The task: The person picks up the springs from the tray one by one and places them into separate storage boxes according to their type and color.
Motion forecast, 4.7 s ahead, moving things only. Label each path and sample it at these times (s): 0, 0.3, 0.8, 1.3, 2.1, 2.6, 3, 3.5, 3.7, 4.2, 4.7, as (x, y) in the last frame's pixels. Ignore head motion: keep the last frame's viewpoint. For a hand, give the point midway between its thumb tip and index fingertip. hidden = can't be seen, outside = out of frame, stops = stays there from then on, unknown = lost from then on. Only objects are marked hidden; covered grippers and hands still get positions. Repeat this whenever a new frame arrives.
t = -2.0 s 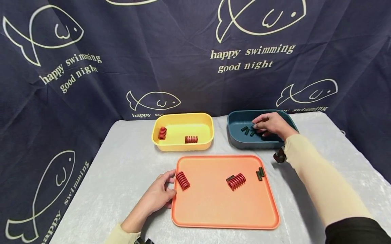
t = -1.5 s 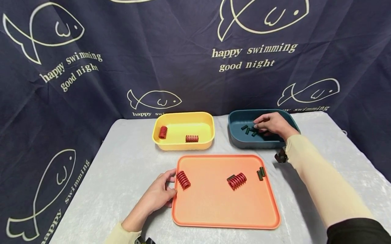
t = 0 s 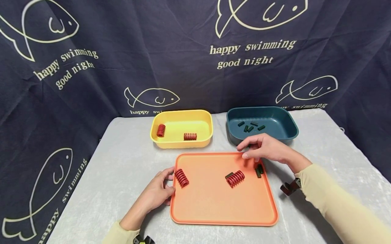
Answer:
large red spring: (235, 178) (235, 178) (235, 178) (234, 174) (221, 136) (209, 124) (198, 119) (187, 123) (187, 127) (188, 130) (191, 124)
small dark green spring: (229, 176) (229, 176) (229, 176) (226, 170) (217, 156) stops
right hand: (245, 154) (242, 167) (241, 179) (239, 173) (225, 136) (214, 124) (202, 120) (191, 124) (191, 126) (194, 127) (198, 121)

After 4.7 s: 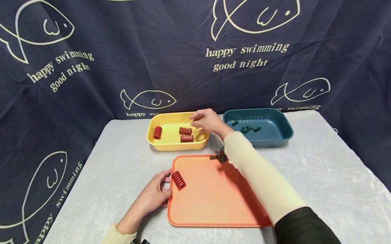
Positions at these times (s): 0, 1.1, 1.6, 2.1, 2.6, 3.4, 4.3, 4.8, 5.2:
small dark green spring: (213, 157) (213, 157) (213, 157) (213, 157) (213, 159) (218, 157) (245, 119) (252, 119) (254, 125)
right hand: (194, 123) (220, 140) (221, 152) (219, 158) (217, 160) (223, 157) (251, 120) (258, 120) (260, 124)

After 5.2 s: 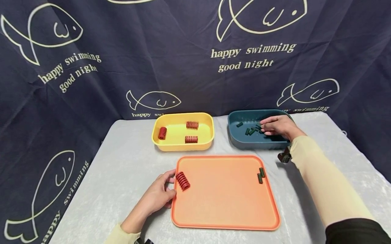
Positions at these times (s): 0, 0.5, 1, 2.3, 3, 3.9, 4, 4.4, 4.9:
large red spring: (183, 180) (183, 180) (183, 180) (183, 180) (183, 181) (189, 173) (190, 167) (196, 145) (196, 128)
right hand: (265, 125) (265, 123) (256, 120) (200, 164) (185, 180) (191, 174) (193, 168) (200, 146) (200, 129)

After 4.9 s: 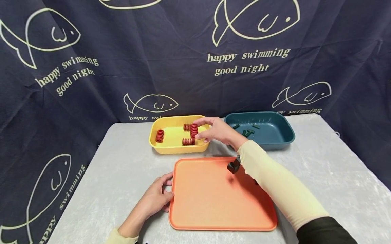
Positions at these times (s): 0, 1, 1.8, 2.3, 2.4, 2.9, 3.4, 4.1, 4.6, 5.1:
large red spring: (194, 131) (186, 131) (173, 134) stops
right hand: (197, 132) (189, 131) (188, 131) (191, 129) (193, 131) (208, 141) (232, 147) (260, 162) (262, 171) (260, 173)

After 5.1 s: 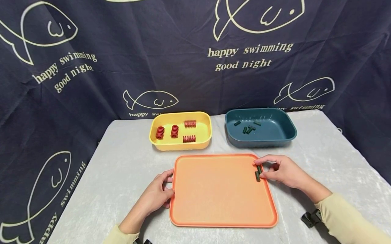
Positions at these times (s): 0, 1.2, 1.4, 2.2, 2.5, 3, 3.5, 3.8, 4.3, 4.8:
small dark green spring: (259, 169) (260, 134) (260, 127) (258, 126) (257, 128) stops
right hand: (261, 171) (264, 134) (264, 126) (262, 124) (262, 125) (262, 123) (260, 122) (260, 131) (265, 152) (266, 167)

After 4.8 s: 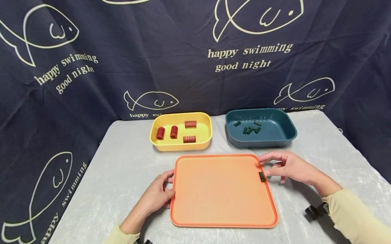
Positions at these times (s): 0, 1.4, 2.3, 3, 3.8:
small dark green spring: (262, 176) (262, 165) (263, 122) (265, 126) (264, 129)
right hand: (266, 168) (265, 164) (265, 122) (268, 124) (268, 126)

